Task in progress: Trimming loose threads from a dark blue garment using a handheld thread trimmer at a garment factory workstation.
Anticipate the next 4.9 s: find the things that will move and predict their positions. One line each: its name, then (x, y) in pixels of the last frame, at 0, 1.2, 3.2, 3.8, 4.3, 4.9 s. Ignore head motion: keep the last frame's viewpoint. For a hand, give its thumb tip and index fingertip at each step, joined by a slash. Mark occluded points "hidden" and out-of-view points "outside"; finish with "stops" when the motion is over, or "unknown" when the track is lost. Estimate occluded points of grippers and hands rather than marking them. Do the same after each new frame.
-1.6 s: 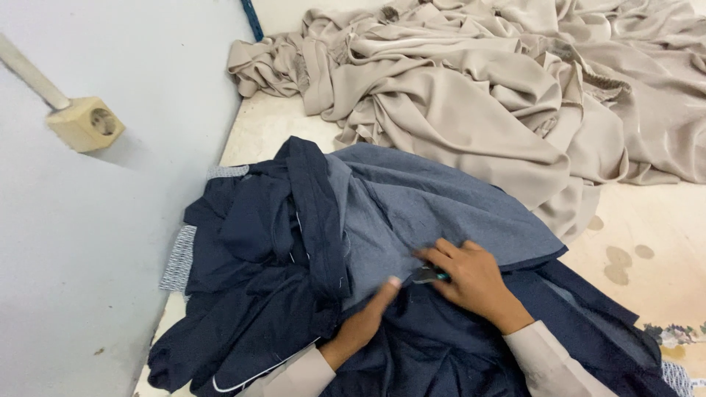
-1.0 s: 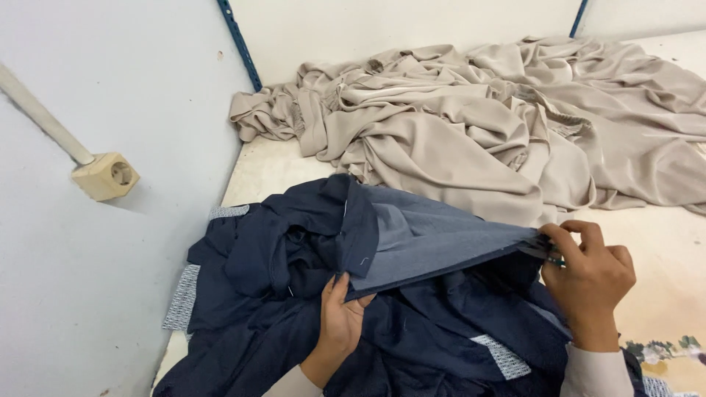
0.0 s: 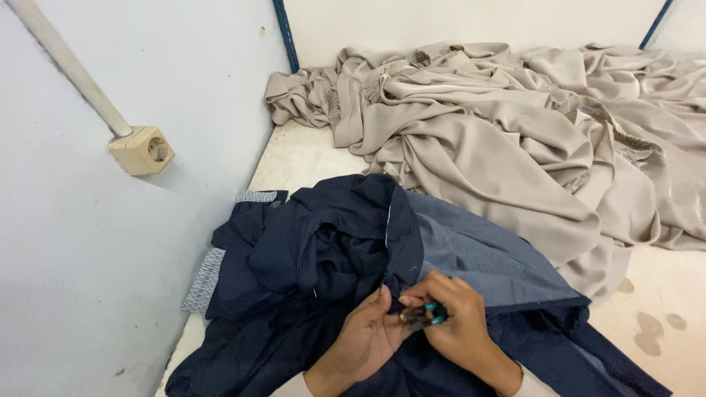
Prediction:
dark blue shirt with white piping: (419, 281) (436, 255) (420, 255) (411, 278) (480, 296) (513, 339)
teal thread snips: (426, 315) (470, 276) (482, 313) (479, 249) (485, 285) (496, 350)
left hand: (386, 287)/(406, 300) (437, 262)/(432, 262) (380, 317)/(379, 311) (394, 262)/(378, 235) (351, 281)/(351, 244) (416, 358)/(407, 324)
right hand: (412, 298)/(406, 305) (427, 276)/(452, 272) (459, 292)/(444, 298) (462, 249)/(468, 232) outside (483, 361)/(489, 337)

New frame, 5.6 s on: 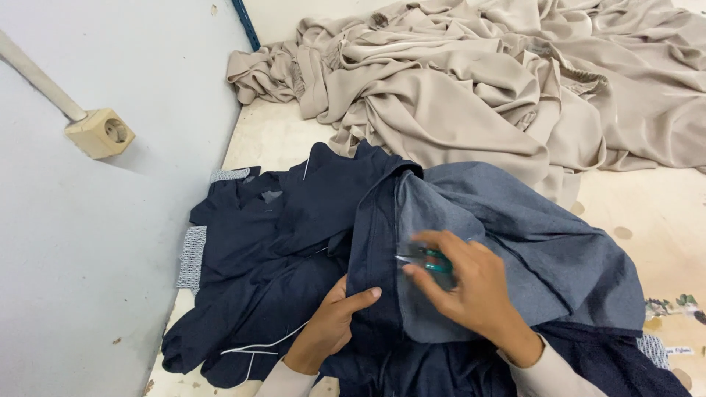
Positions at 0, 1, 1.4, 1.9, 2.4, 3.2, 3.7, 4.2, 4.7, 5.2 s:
dark blue shirt with white piping: (458, 248) (431, 252) (446, 263) (420, 203) (419, 273) (421, 270) (422, 269) (418, 262) (413, 261) (413, 270)
teal thread snips: (428, 260) (440, 290) (486, 216) (533, 257) (583, 300) (477, 241) (477, 246) (435, 277) (426, 279) (437, 238)
left hand: (379, 291)/(378, 268) (354, 269)/(350, 238) (415, 196)/(378, 171) (270, 74)/(295, 59) (307, 298)/(297, 250) (426, 308)/(415, 279) (417, 268)/(414, 274) (406, 264)/(409, 260) (401, 265)/(406, 259) (391, 239)/(366, 207)
right hand: (405, 268)/(408, 238) (417, 303)/(427, 287) (446, 224)/(461, 200) (565, 75)/(566, 69) (551, 304)/(551, 297) (458, 239)/(458, 236) (461, 248)/(464, 234) (423, 278)/(440, 267) (415, 278)/(429, 268) (429, 245)/(432, 221)

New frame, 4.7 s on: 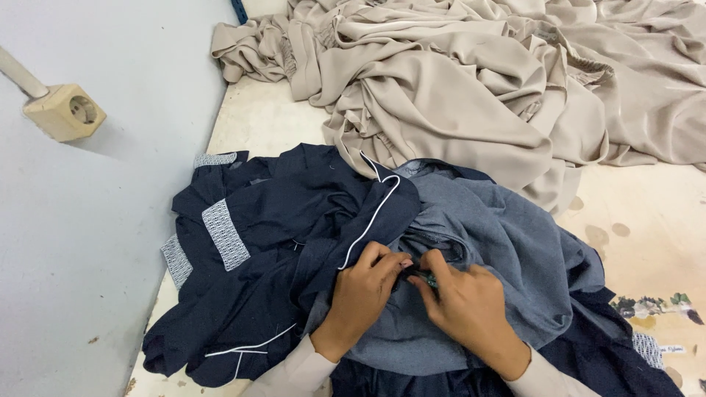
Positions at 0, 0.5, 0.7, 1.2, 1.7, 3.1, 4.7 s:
dark blue shirt with white piping: (414, 259) (413, 268) (413, 271) (402, 275) (405, 272) (388, 269) (400, 237)
teal thread snips: (426, 278) (439, 234) (510, 215) (535, 284) (527, 291) (384, 290) (666, 237)
left hand: (401, 264)/(407, 257) (393, 238)/(365, 202) (320, 201)/(319, 208) (300, 256)/(305, 268) (383, 261)/(376, 247) (337, 270)/(340, 287) (290, 336)/(300, 319)
right hand: (414, 276)/(430, 267) (430, 242)/(433, 216) (489, 215)/(495, 207) (533, 291)/(513, 274) (526, 301)/(508, 279) (371, 289)/(388, 277) (639, 230)/(635, 214)

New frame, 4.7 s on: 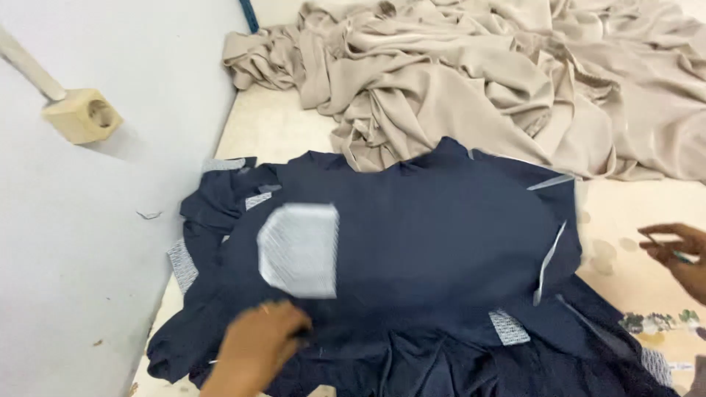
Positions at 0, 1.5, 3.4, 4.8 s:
dark blue shirt with white piping: (408, 248) (409, 274) (422, 294) (430, 321)
teal thread snips: (675, 255) (552, 333) hidden hidden
left hand: (297, 345)/(308, 328) (228, 391)/(231, 381) (369, 318)/(382, 282) (280, 216)/(296, 203)
right hand: (647, 247)/(643, 231) (521, 330)/(519, 329) (505, 396)/(477, 286) (603, 395)/(653, 303)

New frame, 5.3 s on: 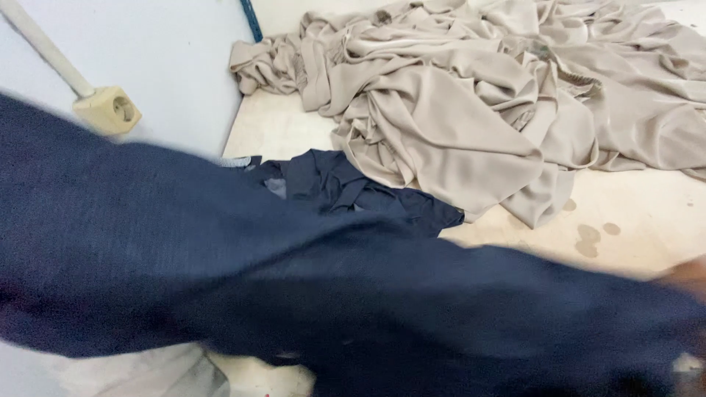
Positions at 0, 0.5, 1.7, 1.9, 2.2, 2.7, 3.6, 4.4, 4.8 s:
dark blue shirt with white piping: (364, 292) (461, 263) (588, 229) (546, 181) (447, 149) (411, 176) (425, 146) (415, 155) (414, 150)
teal thread snips: hidden (620, 174) hidden hidden outside (421, 209) (435, 184) (514, 198) (478, 226)
left hand: (225, 113)/(232, 92) (343, 219)/(337, 216) (441, 114)/(469, 92) outside/(400, 33) (357, 76)/outside (358, 222)/(334, 208) (394, 190)/(395, 178) (389, 204)/(380, 188) (351, 186)/(363, 183)

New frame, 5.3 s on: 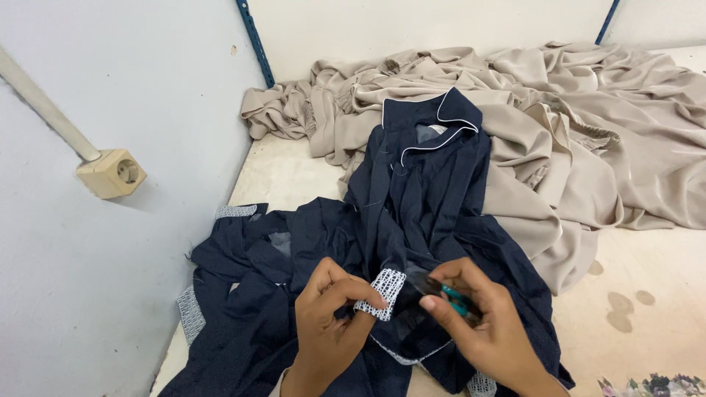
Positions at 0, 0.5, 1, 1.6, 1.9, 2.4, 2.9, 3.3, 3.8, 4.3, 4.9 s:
dark blue shirt with white piping: (430, 237) (430, 237) (437, 235) (439, 236) (439, 235) (431, 236) (411, 243) (408, 245) (404, 238) (408, 236) (406, 242)
teal thread snips: (450, 300) (445, 295) (461, 314) (485, 300) (476, 317) (504, 292) (503, 274) (556, 233) (473, 297) (494, 283) (496, 314)
left hand: (374, 293)/(382, 302) (385, 302)/(388, 319) (400, 317)/(403, 342) (397, 321)/(403, 345) (405, 324)/(405, 347) (243, 282)/(252, 270) (429, 352)/(406, 266) (391, 290)/(388, 265) (368, 271)/(359, 226) (443, 382)/(434, 293) (405, 297)/(398, 275)
right hand: (425, 299)/(432, 289) (426, 294)/(429, 291) (436, 311)/(436, 316) (447, 296)/(449, 304) (433, 324)/(428, 315) (468, 297)/(476, 284) (470, 270)/(479, 267) (518, 225)/(530, 222) (433, 300)/(429, 285) (452, 264)/(461, 267) (447, 294)/(446, 283)

